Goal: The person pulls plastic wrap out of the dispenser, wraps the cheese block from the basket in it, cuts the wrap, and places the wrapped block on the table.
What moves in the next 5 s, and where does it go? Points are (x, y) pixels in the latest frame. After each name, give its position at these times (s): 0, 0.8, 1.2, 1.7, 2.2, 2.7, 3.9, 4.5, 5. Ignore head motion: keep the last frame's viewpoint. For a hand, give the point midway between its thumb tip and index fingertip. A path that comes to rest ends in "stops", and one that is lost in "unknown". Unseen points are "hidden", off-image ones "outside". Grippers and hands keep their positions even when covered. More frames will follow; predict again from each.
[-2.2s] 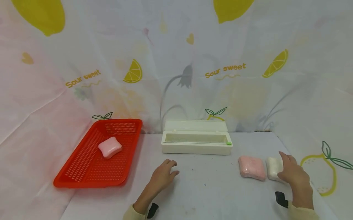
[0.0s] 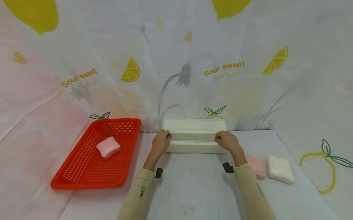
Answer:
clear plastic wrap sheet: (193, 141) (193, 135) (193, 133) (194, 130) (195, 126) (195, 125) (197, 132) (196, 121) (198, 119)
left hand: (168, 137) (168, 132) (167, 129) (167, 124) (165, 119) (167, 117) (171, 123) (166, 108) (166, 102)
right hand: (213, 142) (213, 130) (215, 127) (217, 121) (220, 114) (221, 114) (219, 123) (221, 104) (229, 101)

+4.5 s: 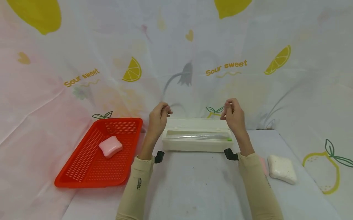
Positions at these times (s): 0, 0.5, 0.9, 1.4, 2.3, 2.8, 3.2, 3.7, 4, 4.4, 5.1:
clear plastic wrap sheet: (197, 121) (198, 119) (199, 117) (199, 118) (196, 132) (197, 121) (200, 113) (201, 110) (201, 109) (201, 111) (196, 127)
left hand: (167, 108) (167, 101) (164, 98) (165, 101) (169, 123) (167, 105) (167, 96) (162, 89) (160, 89) (157, 93) (152, 119)
right hand: (223, 104) (230, 100) (235, 97) (233, 99) (217, 122) (222, 102) (233, 87) (242, 81) (247, 80) (244, 84) (235, 125)

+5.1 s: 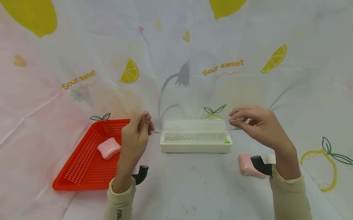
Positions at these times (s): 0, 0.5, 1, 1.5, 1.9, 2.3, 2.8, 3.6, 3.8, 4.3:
clear plastic wrap sheet: (193, 127) (193, 147) (196, 169) (196, 172) (195, 174) (195, 176) stops
left hand: (148, 119) (151, 147) (159, 181) (167, 192) (169, 196) (171, 200) (168, 208) (155, 174) (141, 156) (119, 138)
right hand: (231, 124) (234, 151) (235, 185) (228, 201) (225, 207) (220, 209) (217, 208) stops

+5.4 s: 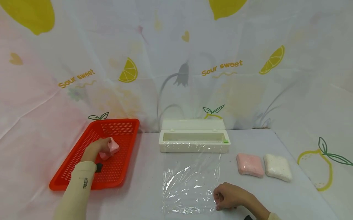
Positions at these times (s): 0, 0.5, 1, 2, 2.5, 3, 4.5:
pink cheese block: (109, 148) (109, 149) (113, 139) (147, 151) (168, 164) (187, 176) (193, 178)
left hand: (107, 148) (107, 145) (111, 137) (145, 154) (162, 171) (181, 182) (174, 208)

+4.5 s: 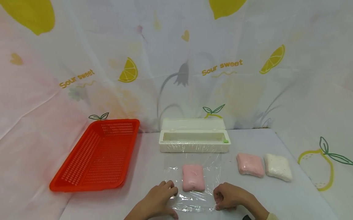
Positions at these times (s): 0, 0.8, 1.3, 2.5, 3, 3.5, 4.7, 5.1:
pink cheese block: (193, 178) (193, 178) (193, 178) (193, 178) (194, 177) (194, 165) (194, 153) (194, 153)
clear plastic wrap sheet: (192, 178) (193, 177) (194, 170) (195, 168) (194, 168) (194, 160) (197, 152) (197, 152)
left hand: (174, 208) (167, 206) (167, 186) (177, 182) (185, 187) (183, 164) (181, 146) (184, 147)
right hand: (215, 207) (216, 207) (216, 185) (206, 180) (199, 188) (200, 167) (214, 145) (219, 140)

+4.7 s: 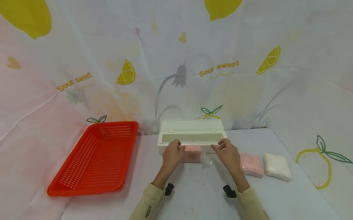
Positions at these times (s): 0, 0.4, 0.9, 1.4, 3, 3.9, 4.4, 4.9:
green cutter slider: (225, 142) (225, 142) (225, 142) (225, 142) (160, 143) hidden hidden (161, 143)
left hand: (180, 147) (183, 148) (183, 149) (204, 140) (156, 142) (165, 146) (167, 148) (170, 152)
right hand: (212, 146) (218, 140) (217, 141) (217, 141) (217, 141) (214, 144) (212, 146) (210, 149)

